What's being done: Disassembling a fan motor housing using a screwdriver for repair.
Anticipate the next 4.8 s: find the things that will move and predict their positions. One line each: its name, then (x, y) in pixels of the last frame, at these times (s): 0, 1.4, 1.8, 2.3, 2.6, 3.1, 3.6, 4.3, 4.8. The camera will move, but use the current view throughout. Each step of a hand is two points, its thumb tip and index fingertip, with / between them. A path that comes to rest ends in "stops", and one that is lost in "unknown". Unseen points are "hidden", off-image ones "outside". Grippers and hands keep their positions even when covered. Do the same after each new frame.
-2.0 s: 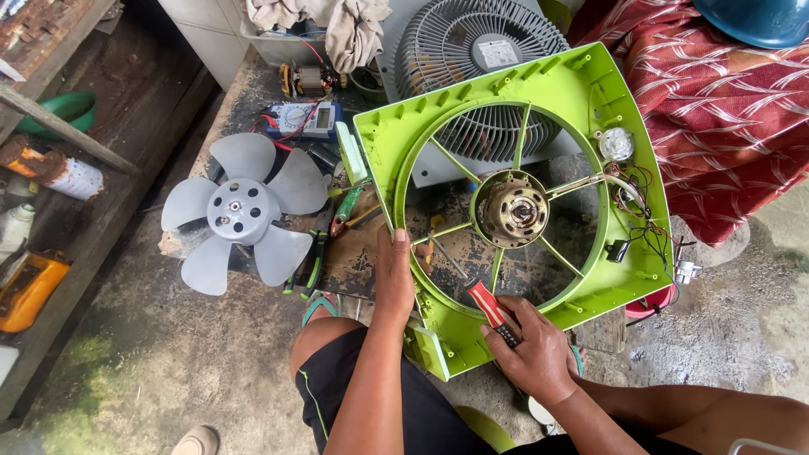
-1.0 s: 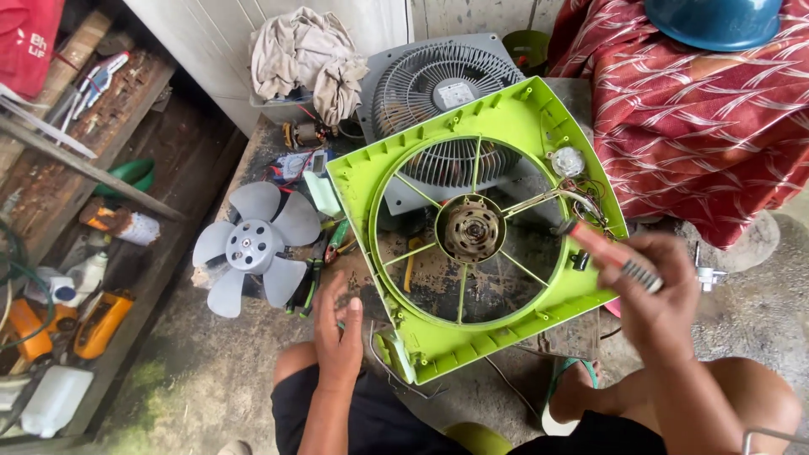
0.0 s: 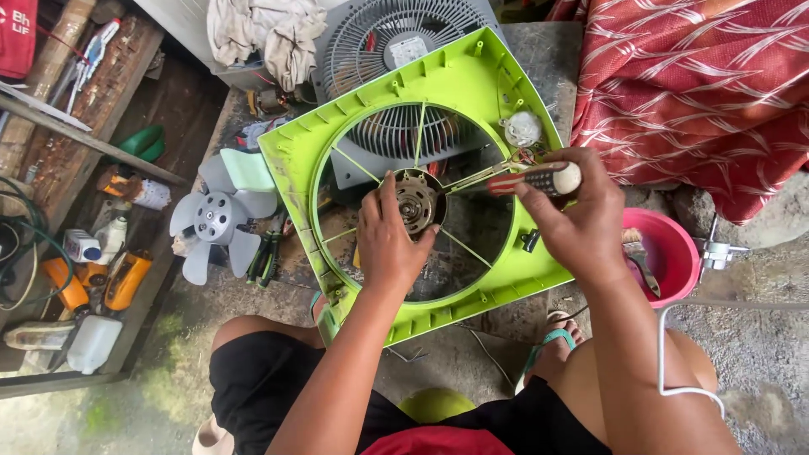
red and black screwdriver: (521, 182) (576, 151) (577, 151) (575, 151) (575, 151) (574, 153) stops
round metal fan motor: (412, 202) (379, 209) (383, 217) (380, 214) (387, 207) (408, 200) stops
left hand: (432, 230)/(387, 174) (363, 210)/(341, 171) (367, 225)/(348, 170) (368, 214)/(345, 174) (388, 212)/(343, 171) (434, 212)/(378, 162) (442, 215)/(385, 159) (423, 233)/(397, 179) (414, 234)/(396, 178)
right hand: (521, 188)/(549, 162) (595, 145)/(630, 135) (596, 142)/(631, 138) (597, 142)/(632, 138) (595, 144)/(629, 137) stops

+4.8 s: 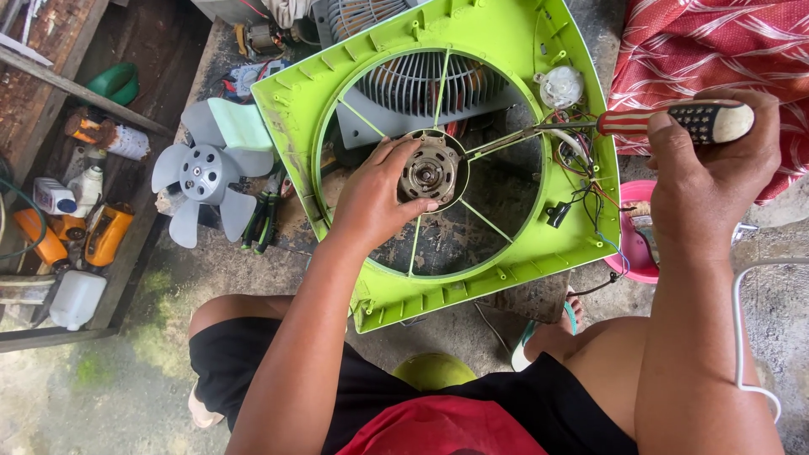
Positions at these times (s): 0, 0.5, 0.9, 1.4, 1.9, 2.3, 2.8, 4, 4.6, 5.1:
red and black screwdriver: (628, 123) (628, 124) (626, 125) (623, 128) (624, 127) (624, 127) (624, 126) (570, 134) (505, 176) (501, 179)
left hand: (433, 206)/(416, 140) (437, 201)/(416, 140) (432, 202)/(415, 138) (432, 201)/(413, 138) (432, 202)/(414, 139) (433, 202)/(413, 136) (428, 205)/(412, 139) (429, 203)/(409, 142) (431, 203)/(401, 147) (429, 179)/(426, 168)
right hand: (664, 117)/(705, 109) (665, 116)/(707, 108) (662, 118)/(703, 108) (659, 119)/(701, 113) (659, 123)/(702, 115) (659, 120)/(701, 114) (659, 120)/(703, 112) (590, 165)/(647, 147) (527, 204)/(563, 182) (526, 207)/(554, 183)

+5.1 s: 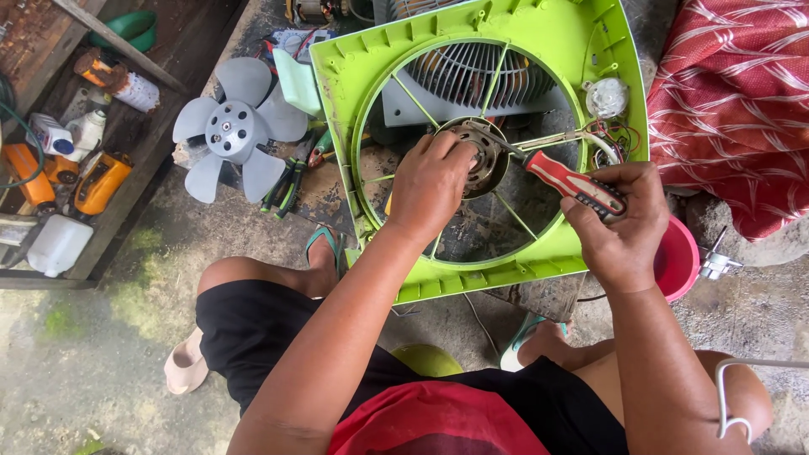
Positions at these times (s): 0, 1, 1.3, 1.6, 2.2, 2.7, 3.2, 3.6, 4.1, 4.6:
red and black screwdriver: (549, 171) (564, 188) (563, 184) stops
left hand: (472, 163)/(472, 152) (468, 162)/(465, 158) (474, 163)/(465, 155) (489, 158)/(464, 153) (479, 163)/(462, 159) (479, 164)/(464, 159) (484, 151)/(467, 151) (477, 194)/(455, 139) (470, 190)/(453, 133) (473, 189)/(457, 132)
right hand: (569, 199)/(600, 180) (595, 210)/(618, 193) stops

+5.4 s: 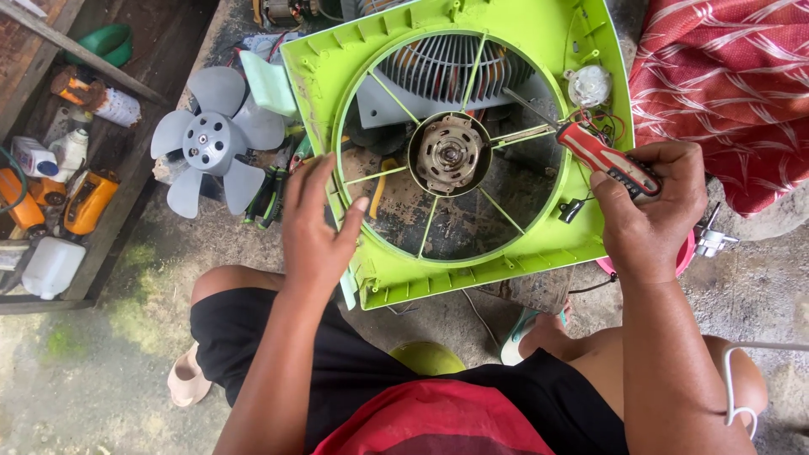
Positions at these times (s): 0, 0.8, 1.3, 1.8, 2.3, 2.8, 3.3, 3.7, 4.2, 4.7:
red and black screwdriver: (582, 143) (531, 158) (522, 157) (522, 157) (522, 167) (522, 166) (524, 159) (524, 158) (533, 157) (534, 157)
left hand: (364, 197)/(332, 154) (324, 250)/(317, 224) (316, 251)/(324, 225) (313, 250)/(325, 226) (315, 248)/(327, 227) (316, 252)/(328, 229) (320, 247)/(333, 226) (325, 248)/(332, 228) (326, 243)/(338, 230) (327, 242)/(336, 228)
right hand: (602, 174)/(637, 159) (532, 185)/(554, 164) (515, 196)/(533, 172) (512, 198)/(533, 171) (507, 208)/(532, 168) (507, 210)/(535, 171) (512, 203)/(537, 167) (515, 199)/(531, 165) (514, 204)/(540, 168) (513, 202)/(539, 163)

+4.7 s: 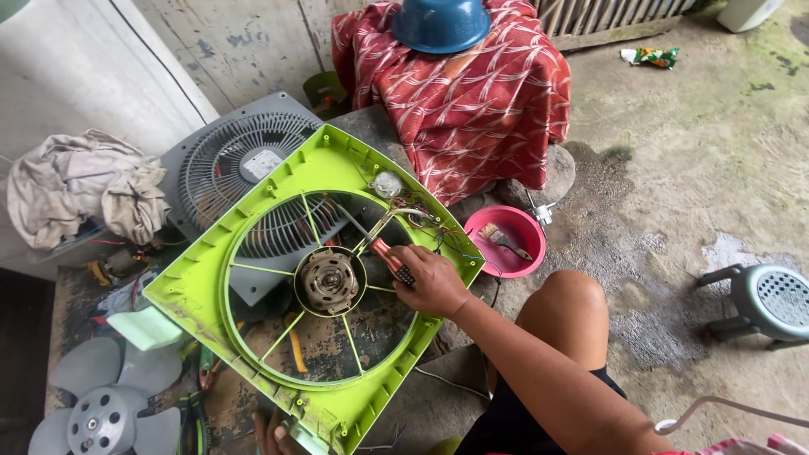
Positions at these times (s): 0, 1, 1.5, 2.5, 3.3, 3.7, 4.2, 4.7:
red and black screwdriver: (383, 249) (384, 251) (387, 251) (398, 264) (414, 268) (409, 271) (403, 275) (403, 275)
left hand: (275, 430)/(277, 411) (280, 435)/(281, 408) (278, 435)/(282, 407) (274, 434)/(271, 411) (226, 431)/(211, 417) (225, 374)/(222, 365) (231, 373)/(214, 367) (252, 367)/(231, 359)
right hand: (394, 285)/(389, 251) (396, 285)/(389, 253) (396, 287)/(390, 256) (411, 298)/(410, 273) (424, 308)/(419, 276) (425, 318)/(415, 280) (431, 328)/(423, 294) (573, 235)/(578, 223)

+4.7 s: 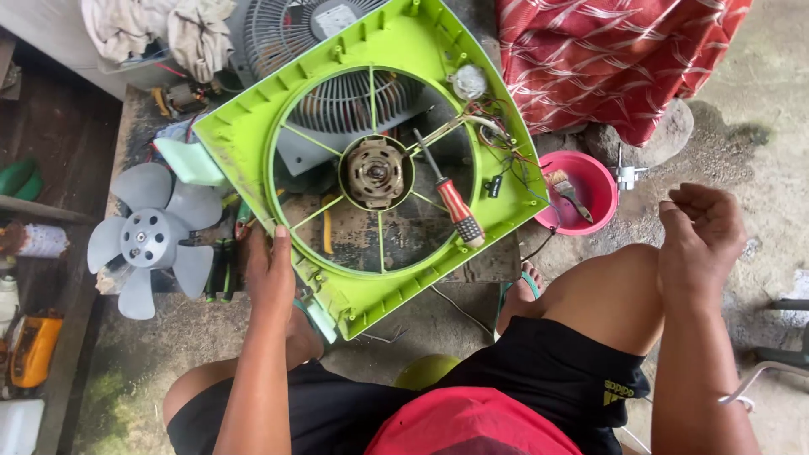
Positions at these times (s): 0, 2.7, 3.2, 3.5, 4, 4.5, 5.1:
left hand: (279, 230)/(263, 218) (286, 228)/(305, 230) (292, 224)/(303, 222) (287, 230)/(305, 231) (282, 232)/(296, 233) (285, 233)/(293, 234) (289, 235)/(272, 236)

